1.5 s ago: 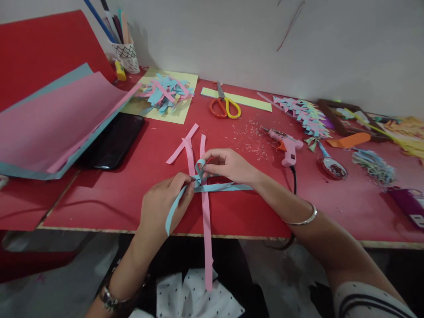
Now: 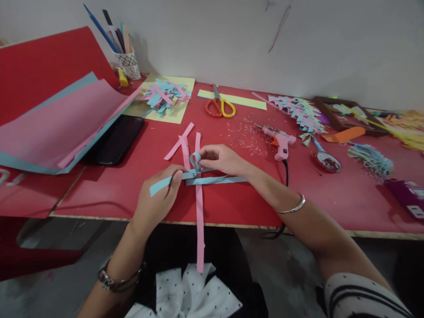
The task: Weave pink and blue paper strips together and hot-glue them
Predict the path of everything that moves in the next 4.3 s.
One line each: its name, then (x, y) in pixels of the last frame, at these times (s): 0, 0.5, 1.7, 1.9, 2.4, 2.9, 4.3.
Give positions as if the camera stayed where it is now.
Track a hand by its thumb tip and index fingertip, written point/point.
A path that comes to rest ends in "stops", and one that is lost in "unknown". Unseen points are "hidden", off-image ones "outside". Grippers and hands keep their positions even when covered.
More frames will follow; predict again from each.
left hand: (180, 172)/(186, 177) (177, 170)/(185, 174) (179, 172)/(185, 173) (176, 170)/(182, 165) (160, 162)/(164, 154) (171, 160)/(178, 160) (176, 185)/(191, 182)

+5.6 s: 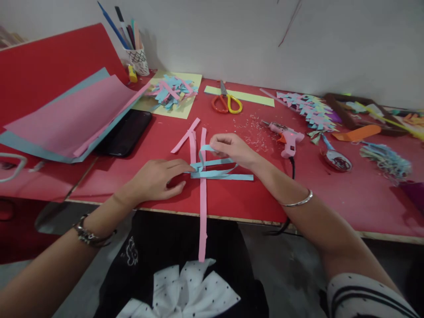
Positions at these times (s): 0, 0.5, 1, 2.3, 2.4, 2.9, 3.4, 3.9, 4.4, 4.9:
left hand: (183, 180)/(192, 173) (183, 180)/(191, 175) (183, 180)/(191, 176) (181, 162)/(175, 135) (182, 155)/(167, 123) (198, 168)/(205, 169) (205, 173)/(208, 165) (208, 171)/(208, 171) (211, 169)/(208, 171) (206, 166)/(206, 170)
right hand: (208, 145)/(219, 153) (231, 169)/(241, 172) (233, 170)/(246, 172) (206, 214)/(202, 186) stops

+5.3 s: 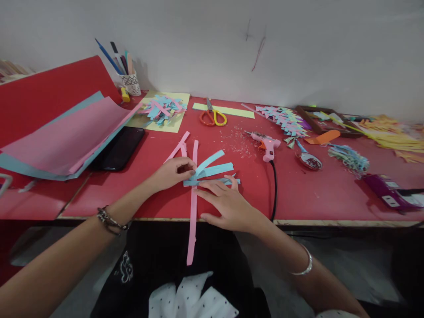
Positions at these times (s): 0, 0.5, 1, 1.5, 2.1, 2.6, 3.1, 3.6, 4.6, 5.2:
left hand: (195, 172)/(194, 174) (191, 174)/(192, 173) (190, 172)/(190, 173) (187, 173)/(189, 174) (183, 178)/(183, 180) (177, 169)/(178, 174) (187, 183)/(195, 181) (188, 199)/(197, 183) (185, 202)/(195, 186) (183, 201)/(197, 187)
right hand: (200, 215)/(193, 192) (193, 211)/(190, 210) (195, 195)/(193, 188) (196, 183)/(195, 187) (198, 181)/(200, 184) (198, 183)/(197, 183) (216, 168)/(215, 166) (205, 184)/(196, 177) (199, 170)/(198, 168) (194, 153)/(197, 152)

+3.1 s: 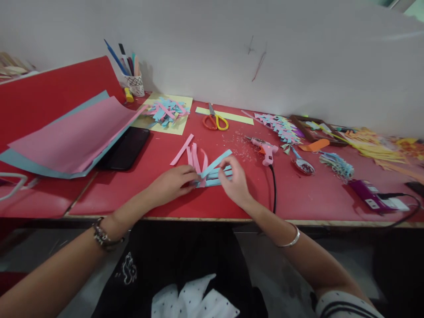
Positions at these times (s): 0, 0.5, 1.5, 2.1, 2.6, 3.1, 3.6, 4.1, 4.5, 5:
left hand: (194, 184)/(200, 183) (194, 199)/(202, 184) (192, 202)/(201, 187) (190, 202)/(202, 188) (193, 188)/(198, 174) (196, 185)/(195, 182) (196, 186)/(194, 183) (198, 184)/(198, 181) (195, 183)/(197, 183) (198, 188)/(198, 181)
right hand: (222, 170)/(222, 169) (211, 185)/(202, 179) (204, 172)/(202, 170) (199, 156)/(201, 155) (201, 160)/(200, 160) (201, 184)/(201, 185) (203, 180)/(204, 185) (202, 182)/(203, 184) (205, 189)/(203, 189) (207, 188)/(206, 187)

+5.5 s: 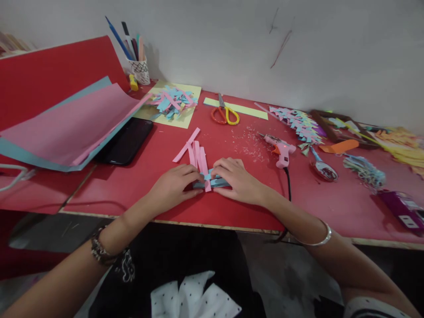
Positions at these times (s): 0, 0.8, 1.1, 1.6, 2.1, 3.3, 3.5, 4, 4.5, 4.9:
left hand: (201, 189)/(202, 185) (201, 188)/(203, 187) (203, 187)/(202, 184) (205, 181)/(202, 183) (205, 183)/(203, 184) (203, 183)/(204, 185) (204, 182)/(204, 184) (203, 184)/(203, 184) (198, 184)/(196, 175) (199, 186)/(199, 180)
right hand: (213, 186)/(209, 179) (207, 188)/(207, 187) (205, 181)/(207, 184) (208, 179)/(205, 180) (207, 178)/(207, 182) (207, 180)/(206, 185) (207, 180)/(207, 186) (211, 179)/(211, 185) (208, 186)/(208, 193) (206, 190)/(205, 180)

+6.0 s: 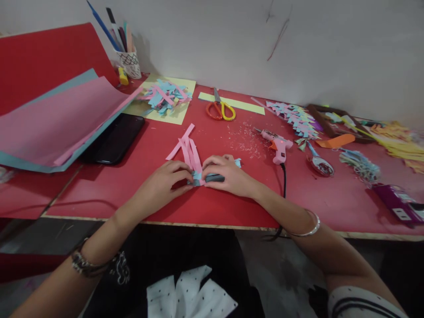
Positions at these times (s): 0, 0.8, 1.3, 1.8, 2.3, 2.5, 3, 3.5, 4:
left hand: (194, 184)/(192, 184) (192, 184)/(193, 184) (199, 182)/(195, 182) (196, 181)/(195, 183) (196, 180)/(196, 183) (196, 180)/(196, 183) (194, 179)/(195, 183) (195, 177)/(196, 181) (194, 178)/(194, 171)

